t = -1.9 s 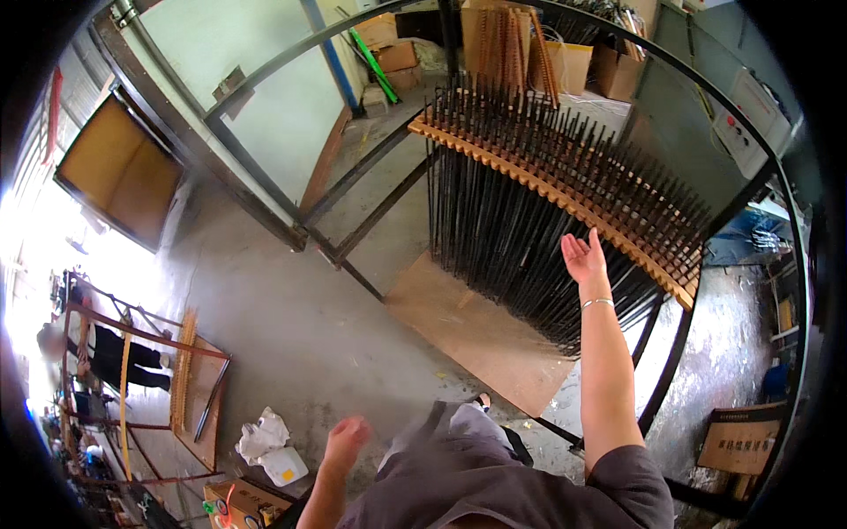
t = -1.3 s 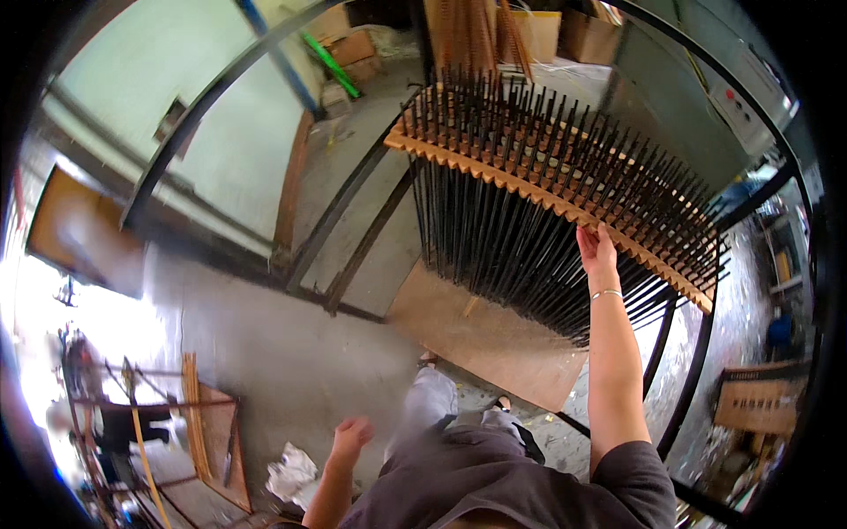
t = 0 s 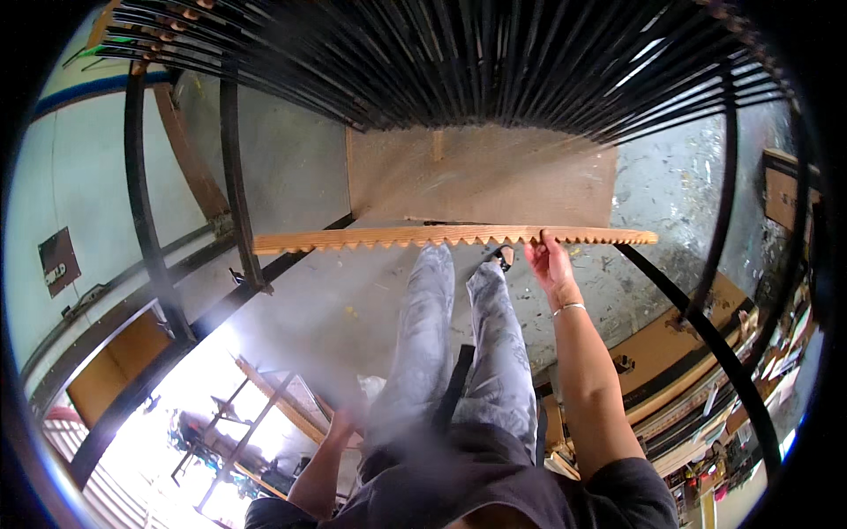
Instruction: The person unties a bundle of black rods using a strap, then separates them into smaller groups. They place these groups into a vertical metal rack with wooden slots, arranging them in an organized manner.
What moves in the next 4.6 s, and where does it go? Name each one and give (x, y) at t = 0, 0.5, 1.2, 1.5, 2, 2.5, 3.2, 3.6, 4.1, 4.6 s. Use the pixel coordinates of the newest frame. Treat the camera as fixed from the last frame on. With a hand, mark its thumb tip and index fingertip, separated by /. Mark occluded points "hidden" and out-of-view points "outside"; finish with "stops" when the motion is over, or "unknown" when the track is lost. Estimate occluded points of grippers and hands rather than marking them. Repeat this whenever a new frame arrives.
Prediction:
notched wooden strip: (463, 235) (485, 218) (474, 224) (482, 216) stops
left hand: (359, 411)/(362, 408) (348, 419)/(350, 417) (361, 432)/(360, 425) (365, 413)/(365, 409) (326, 237)/(304, 202) (145, 74)/(133, 81) (154, 41)/(138, 49) (160, 40)/(148, 43) (164, 38)/(153, 33) (192, 27)/(186, 15)
right hand: (548, 232)/(540, 241) (523, 210)/(519, 214) (510, 213)/(509, 215) (509, 215)/(504, 225) (456, 149)/(465, 131) outside outside outside outside (206, 12)/outside

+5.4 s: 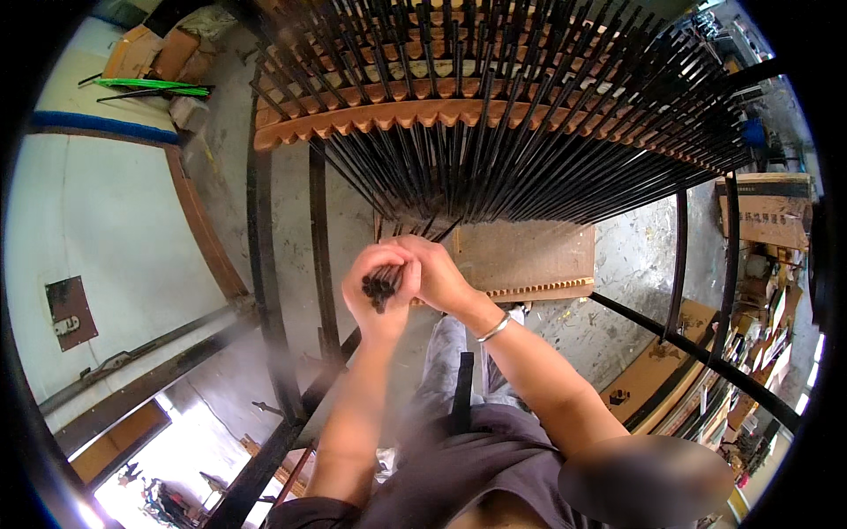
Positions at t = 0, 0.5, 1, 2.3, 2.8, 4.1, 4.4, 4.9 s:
bundle of black rods: (388, 278) (452, 327) (513, 220) (533, 149) (516, 233) (581, 188) (579, 168) (580, 157)
left hand: (415, 263)/(397, 263) (497, 317)/(471, 311) (554, 211)/(540, 206) (539, 159)/(506, 127) (486, 218)/(512, 194) (604, 191)/(594, 183) (599, 169)/(591, 170) (599, 167)/(585, 159)
right hand: (392, 279)/(386, 254) (443, 322)/(445, 306) (506, 239)/(509, 207) (549, 132)/(550, 101) (520, 273)/(526, 181) (629, 226)/(647, 179) (671, 176)/(687, 151) (658, 152)/(682, 129)

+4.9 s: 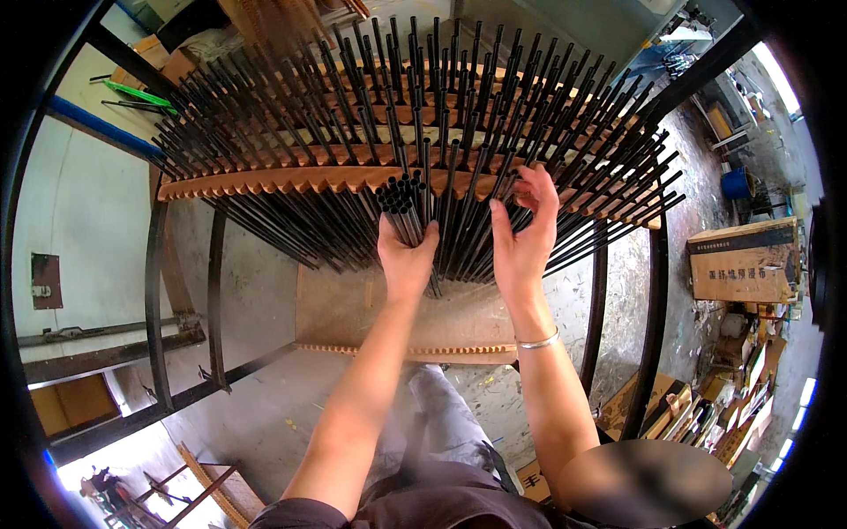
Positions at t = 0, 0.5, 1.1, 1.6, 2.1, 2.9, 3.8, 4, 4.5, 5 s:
bundle of black rods: (408, 216) (433, 208) (390, 316) (482, 328) (513, 257) (501, 225) (516, 227) (515, 233) (467, 325) (446, 350)
left hand: (432, 226)/(415, 218) (450, 227)/(425, 205) (389, 298)/(412, 278) (499, 333)/(502, 307) (537, 280)/(526, 251) (543, 247)/(511, 212) (557, 259)/(533, 220) (549, 271)/(535, 233) (498, 317)/(501, 296) (467, 348)/(471, 330)
right hand: (498, 202)/(536, 166) (448, 195)/(463, 155) (390, 337)/(408, 290) (475, 349)/(513, 300) (515, 284)/(559, 232) (617, 207)/(631, 197) (574, 228)/(585, 202) (558, 240)/(576, 208) (527, 309)/(538, 291) (488, 370)/(512, 352)

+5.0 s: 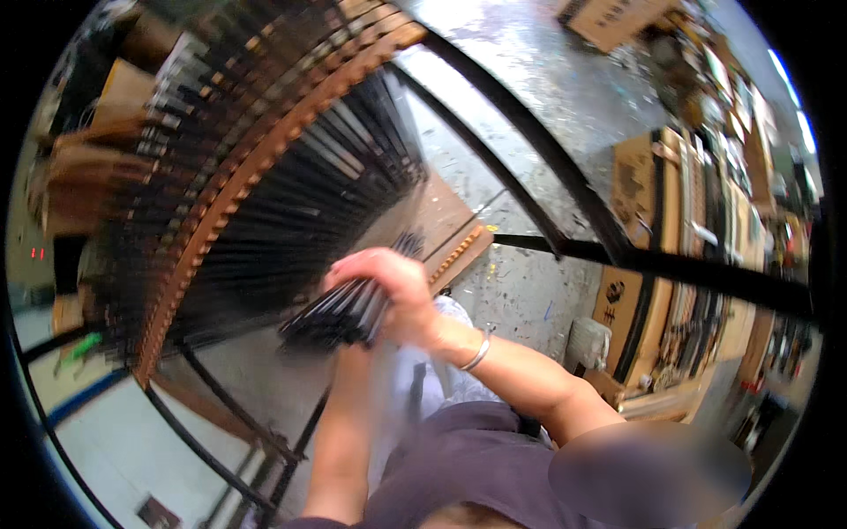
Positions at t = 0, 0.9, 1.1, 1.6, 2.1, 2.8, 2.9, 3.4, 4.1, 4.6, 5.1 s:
bundle of black rods: (357, 304) (637, 441) (679, 439) (708, 341) (709, 302) (705, 292) stops
left hand: (361, 290)/(358, 273) (643, 458)/(667, 447) (680, 453)/(697, 448) (691, 423)/(693, 415) (694, 377)/(692, 373) (695, 366)/(700, 366) (701, 365)/(709, 364) (643, 351)/(651, 335) (523, 405)/(522, 387) (426, 468)/(419, 469) (462, 374)/(461, 378)
right hand: (345, 306)/(343, 277) (665, 484)/(667, 453) (690, 490)/(698, 457) (673, 441)/(684, 413) (678, 398)/(682, 373) (677, 379)/(675, 361) (681, 372)/(681, 355) (679, 359)/(660, 355) (601, 366)/(595, 369) (483, 318)/(484, 314) (443, 256)/(438, 253)

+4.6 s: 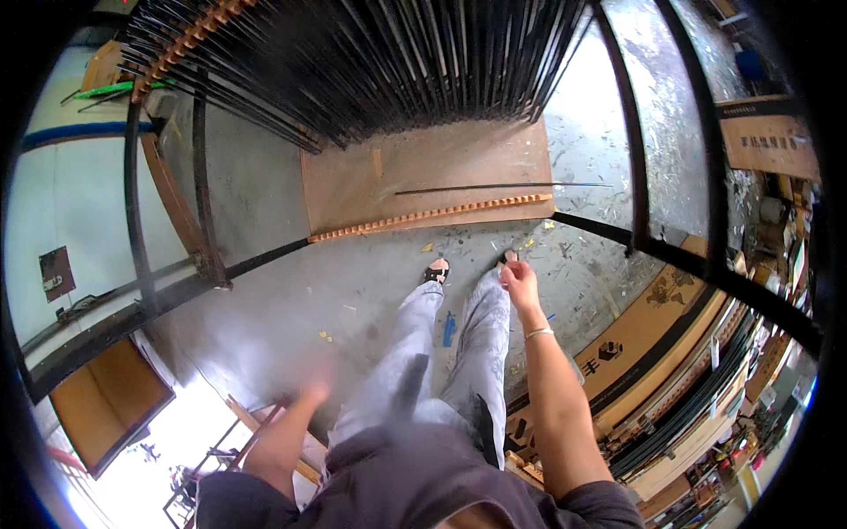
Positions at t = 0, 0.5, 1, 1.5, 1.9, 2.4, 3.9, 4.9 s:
single black rod: (506, 185) (506, 185) (492, 192) (453, 196) (391, 261) (558, 357) (684, 406) hidden
left hand: (336, 379)/(329, 375) (438, 312)/(434, 315) (441, 371)/(438, 374) (391, 379)/(381, 372) (346, 341)/(333, 318) (484, 351)/(493, 340) (543, 370)/(550, 349) (500, 382)/(499, 362)
right hand: (507, 268)/(508, 266) (500, 194)/(498, 187) (499, 188)/(496, 185) (459, 202)/(446, 197) (357, 316)/(348, 303) (493, 402)/(495, 385) (646, 445)/(646, 444) (622, 448)/(631, 449)

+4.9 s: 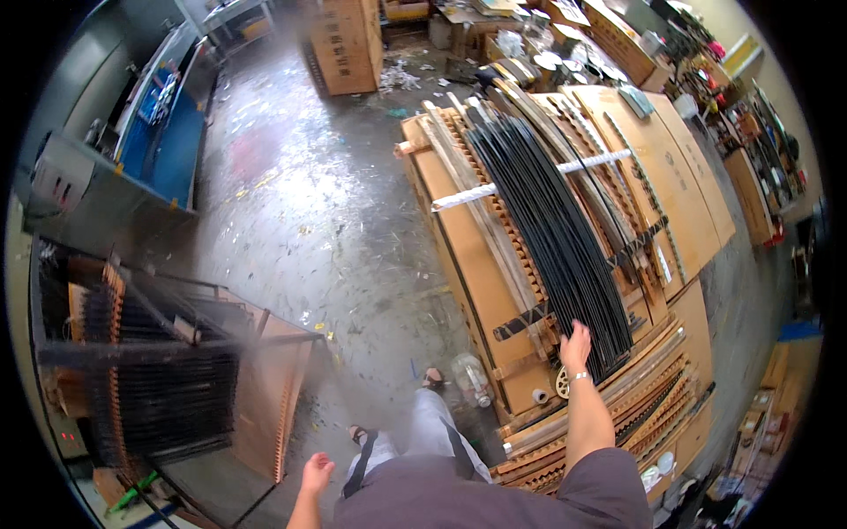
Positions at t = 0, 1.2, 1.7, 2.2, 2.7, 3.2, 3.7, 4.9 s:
notched wooden strip: (116, 377) (116, 377) (116, 377) (131, 399) (129, 405) (126, 441) (179, 466) (521, 510)
left hand: (333, 467)/(325, 457) (340, 520)/(340, 518) (342, 510)/(346, 509) (263, 521)/(265, 520) (217, 509)/(212, 506) (156, 516)/(142, 520) (127, 503)/(119, 500) (261, 495)/(261, 479)
right hand: (564, 338)/(575, 323) (205, 380)/(211, 378) (119, 394)/(136, 391) (123, 390)/(129, 392) (122, 397)/(126, 399) (126, 448)/(129, 448) (181, 465)/(180, 467) (467, 515)/(470, 516)

